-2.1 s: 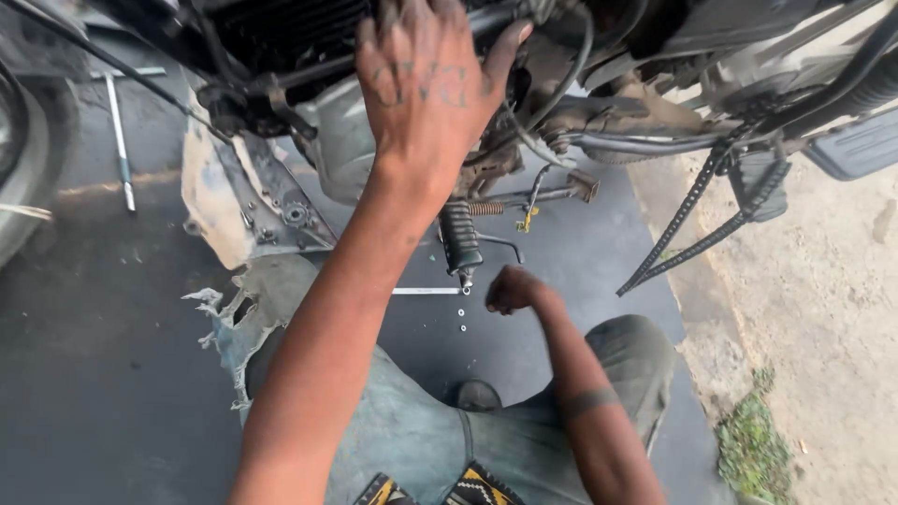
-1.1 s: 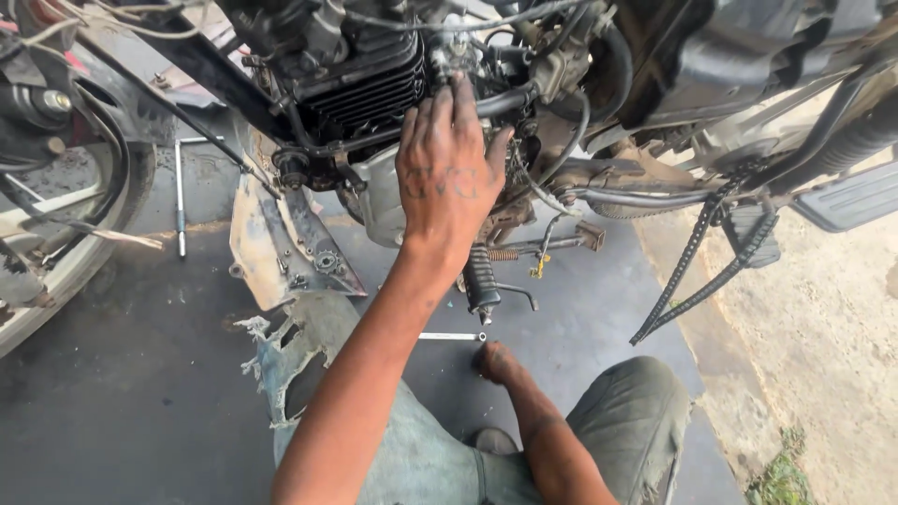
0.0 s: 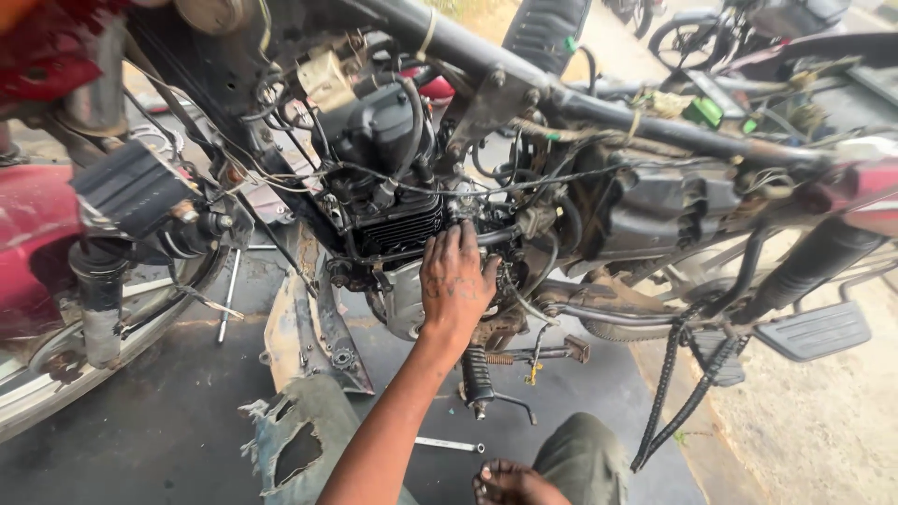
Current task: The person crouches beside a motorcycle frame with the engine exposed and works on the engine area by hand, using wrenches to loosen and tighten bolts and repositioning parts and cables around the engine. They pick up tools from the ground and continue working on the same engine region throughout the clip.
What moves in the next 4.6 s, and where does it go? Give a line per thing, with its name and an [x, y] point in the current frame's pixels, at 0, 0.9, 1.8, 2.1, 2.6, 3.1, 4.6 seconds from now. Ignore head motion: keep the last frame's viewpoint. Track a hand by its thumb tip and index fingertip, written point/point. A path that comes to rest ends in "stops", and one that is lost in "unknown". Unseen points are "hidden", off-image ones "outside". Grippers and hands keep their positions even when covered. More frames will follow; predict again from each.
left hand: [496, 260]/[466, 224] [470, 257]/[459, 203] [480, 260]/[464, 214] [494, 271]/[461, 209] [496, 270]/[462, 206] [481, 248]/[470, 220] [480, 250]/[471, 219]
right hand: [486, 476]/[481, 473] [479, 223]/[479, 220] [475, 226]/[485, 221] [527, 310]/[518, 291] [496, 241]/[502, 228] [478, 212]/[491, 216] [473, 211]/[483, 209]

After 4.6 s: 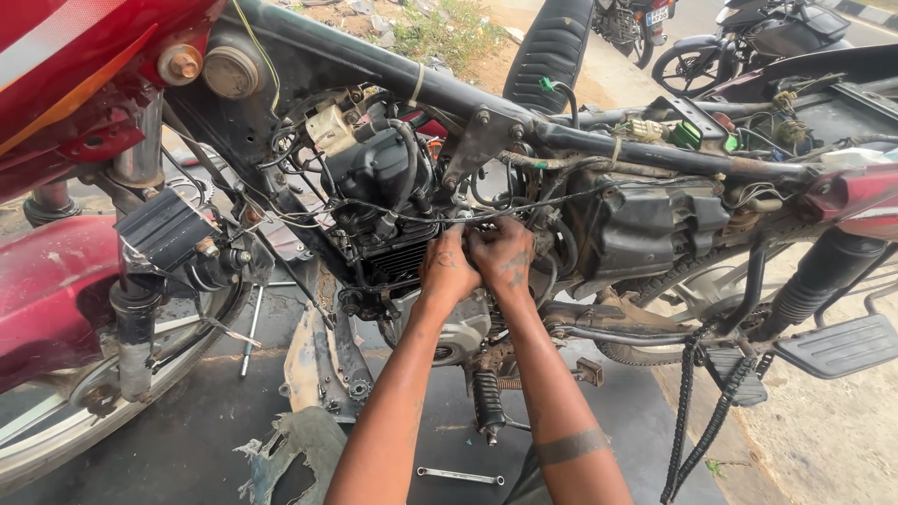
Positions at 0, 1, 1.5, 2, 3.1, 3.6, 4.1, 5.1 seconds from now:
left hand: [480, 265]/[471, 236] [469, 251]/[455, 207] [469, 243]/[451, 203] [466, 252]/[459, 220] [467, 225]/[461, 232] [474, 222]/[460, 228] [464, 222]/[453, 227] [459, 226]/[454, 235]
right hand: [472, 229]/[482, 226] [464, 233]/[477, 234] [464, 230]/[478, 232] [467, 227]/[474, 213] [500, 243]/[514, 226] [501, 238]/[514, 224] [493, 238]/[509, 222] [413, 454]/[401, 452]

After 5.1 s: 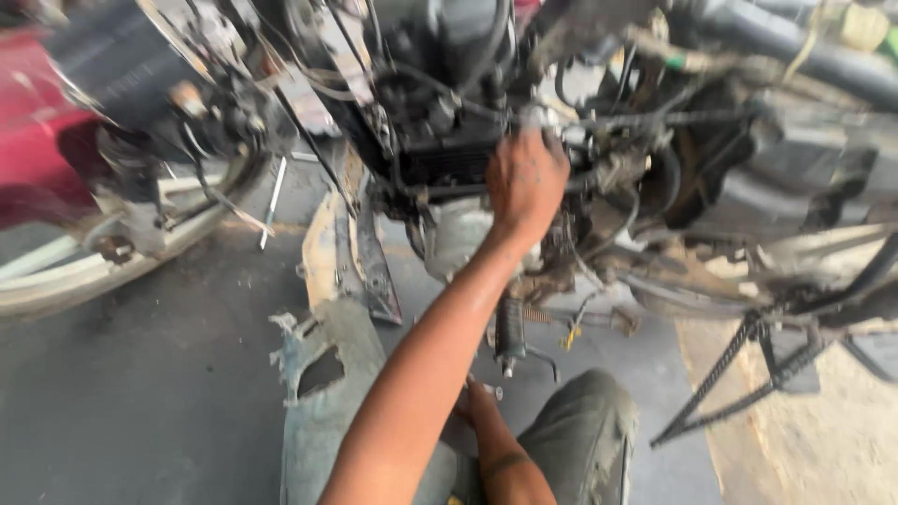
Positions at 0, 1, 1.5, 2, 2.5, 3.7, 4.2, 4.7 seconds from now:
silver ring spanner: [484, 389] [581, 344] [693, 292] [632, 200] [590, 202] [626, 202] [582, 199] [631, 194]
left hand: [554, 141]/[543, 151] [590, 193]/[562, 173] [578, 239]/[557, 159] [573, 240]/[549, 146] [549, 216]/[546, 143] [564, 247]/[557, 134] [556, 215]/[555, 121] [575, 242]/[565, 131]

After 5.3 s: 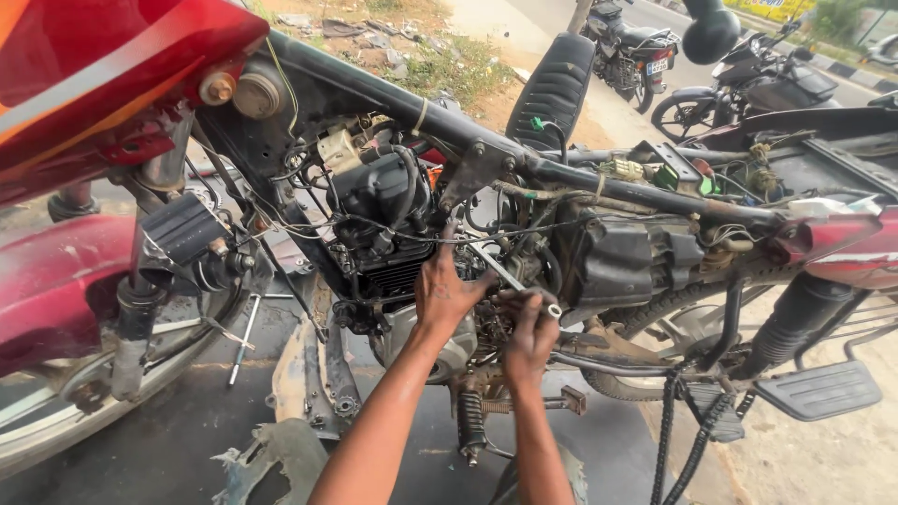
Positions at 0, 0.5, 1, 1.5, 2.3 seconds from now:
silver ring spanner: [507, 276] [469, 277] [517, 273] [502, 276] [500, 281]
left hand: [499, 277]/[453, 221] [501, 267]/[440, 228] [497, 267]/[446, 232] [498, 270]/[453, 232] [502, 270]/[465, 261]
right hand: [537, 297]/[521, 294] [475, 306]/[475, 296] [551, 292]/[537, 290] [518, 295]/[513, 294] [518, 303]/[515, 301]

